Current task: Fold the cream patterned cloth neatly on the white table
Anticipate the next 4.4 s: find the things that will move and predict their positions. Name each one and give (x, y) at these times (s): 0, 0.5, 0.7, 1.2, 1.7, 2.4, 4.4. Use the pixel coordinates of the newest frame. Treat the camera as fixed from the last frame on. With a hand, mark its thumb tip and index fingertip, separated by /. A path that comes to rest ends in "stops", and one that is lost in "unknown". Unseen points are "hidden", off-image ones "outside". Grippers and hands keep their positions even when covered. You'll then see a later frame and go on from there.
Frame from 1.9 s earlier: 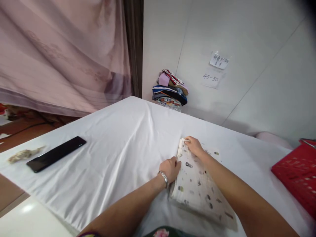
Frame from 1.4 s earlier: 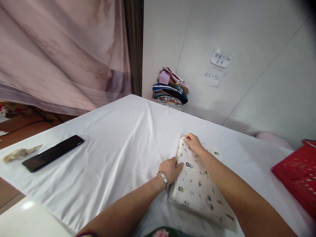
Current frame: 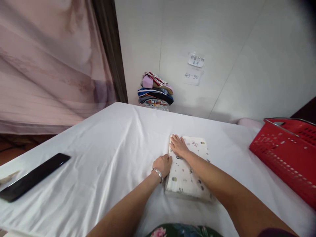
cream patterned cloth: (189, 166) (190, 166) (191, 165) (193, 166) (200, 166) stops
left hand: (171, 157)/(169, 162) (171, 157)/(169, 162) (171, 157)/(169, 162) (172, 158)/(168, 159) (183, 170)/(178, 162) (179, 154)/(174, 151) unknown
right hand: (171, 144)/(170, 138) (189, 159)/(187, 150) (192, 162)/(191, 153) (209, 166)/(215, 157) (214, 164)/(214, 153) (184, 200)/(180, 182) (199, 210)/(187, 199)

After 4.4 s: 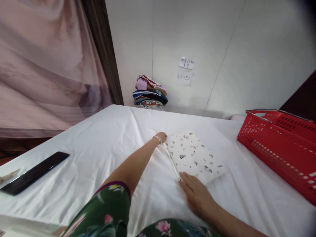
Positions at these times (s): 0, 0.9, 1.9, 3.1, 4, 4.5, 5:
cream patterned cloth: (192, 155) (193, 163) (191, 150) (190, 151) (191, 153) (191, 152) (191, 150)
right hand: (190, 193)/(179, 184) (221, 186)/(216, 174) (209, 142)/(209, 137) (196, 166)/(194, 156) (199, 144)/(200, 139) (212, 161)/(216, 153) (214, 162)/(213, 153)

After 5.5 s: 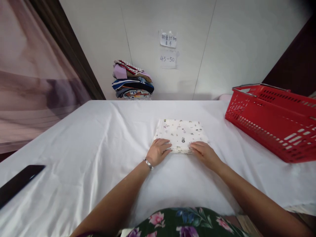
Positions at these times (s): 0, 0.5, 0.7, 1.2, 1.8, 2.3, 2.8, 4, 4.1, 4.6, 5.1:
left hand: (171, 150)/(172, 146) (169, 148)/(172, 147) (169, 149)/(172, 148) (169, 149)/(173, 148) (169, 148)/(173, 148) (169, 149)/(172, 147) (165, 148)/(167, 148) (165, 149)/(164, 151) (164, 147)/(163, 151) (166, 143)/(166, 137) (169, 140)/(167, 133)
right hand: (193, 150)/(188, 148) (187, 150)/(183, 148) (186, 150)/(183, 148) (187, 149)/(183, 148) (187, 149)/(184, 149) (187, 150)/(183, 149) (188, 149)/(183, 149) (187, 151)/(182, 151) (186, 151)/(182, 151) (198, 144)/(195, 145) (198, 134)/(195, 132)

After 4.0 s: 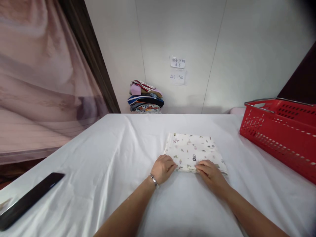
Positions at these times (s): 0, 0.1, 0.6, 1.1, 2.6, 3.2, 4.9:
cream patterned cloth: (193, 152) (192, 152) (193, 152) (191, 152) (199, 156) stops
left hand: (176, 165)/(175, 168) (175, 163)/(174, 167) (177, 158)/(177, 152) (180, 155)/(177, 148) (178, 154)/(172, 143) (182, 147)/(177, 139) (180, 144)/(177, 139)
right hand: (200, 170)/(194, 169) (199, 170)/(194, 169) (211, 163)/(208, 163) (211, 150)/(208, 148) (217, 149)/(216, 139) (199, 160)/(197, 150) (208, 138)/(212, 135)

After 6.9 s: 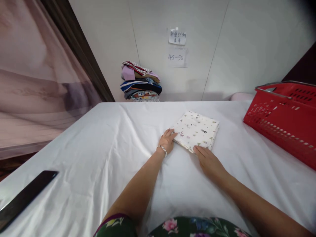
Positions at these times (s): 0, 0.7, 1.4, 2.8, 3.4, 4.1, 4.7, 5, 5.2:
left hand: (170, 141)/(177, 134) (169, 138)/(174, 134) (168, 137)/(172, 131) (192, 161)/(201, 151) stops
right hand: (203, 158)/(192, 148) (203, 155)/(197, 149) (204, 158)/(194, 150) (217, 124)/(216, 119) (219, 123)/(214, 120) (219, 123)/(215, 119) (210, 124)/(209, 118) (204, 127)/(207, 123) (202, 128)/(205, 124)

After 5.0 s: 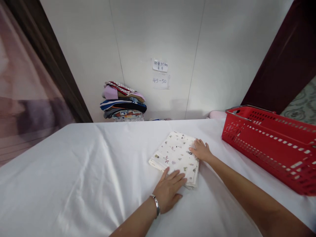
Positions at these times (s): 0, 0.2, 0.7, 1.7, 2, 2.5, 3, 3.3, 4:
cream patterned cloth: (177, 156) (178, 156) (177, 156) (180, 158) (183, 160) (186, 162) stops
left hand: (178, 195)/(189, 180) (179, 196)/(189, 180) (180, 197)/(189, 180) (159, 164)/(159, 156) (159, 167)/(157, 159) (167, 174)/(170, 164) (167, 171)/(168, 164) (169, 172)/(163, 160) (171, 164)/(164, 156)
right hand: (190, 149)/(192, 143) (188, 149)/(190, 144) (180, 147)/(184, 140) (197, 143)/(200, 138) (197, 142)/(198, 136) (186, 153)/(185, 144) (191, 167)/(188, 160) (198, 194)/(191, 177) (203, 191)/(190, 174)

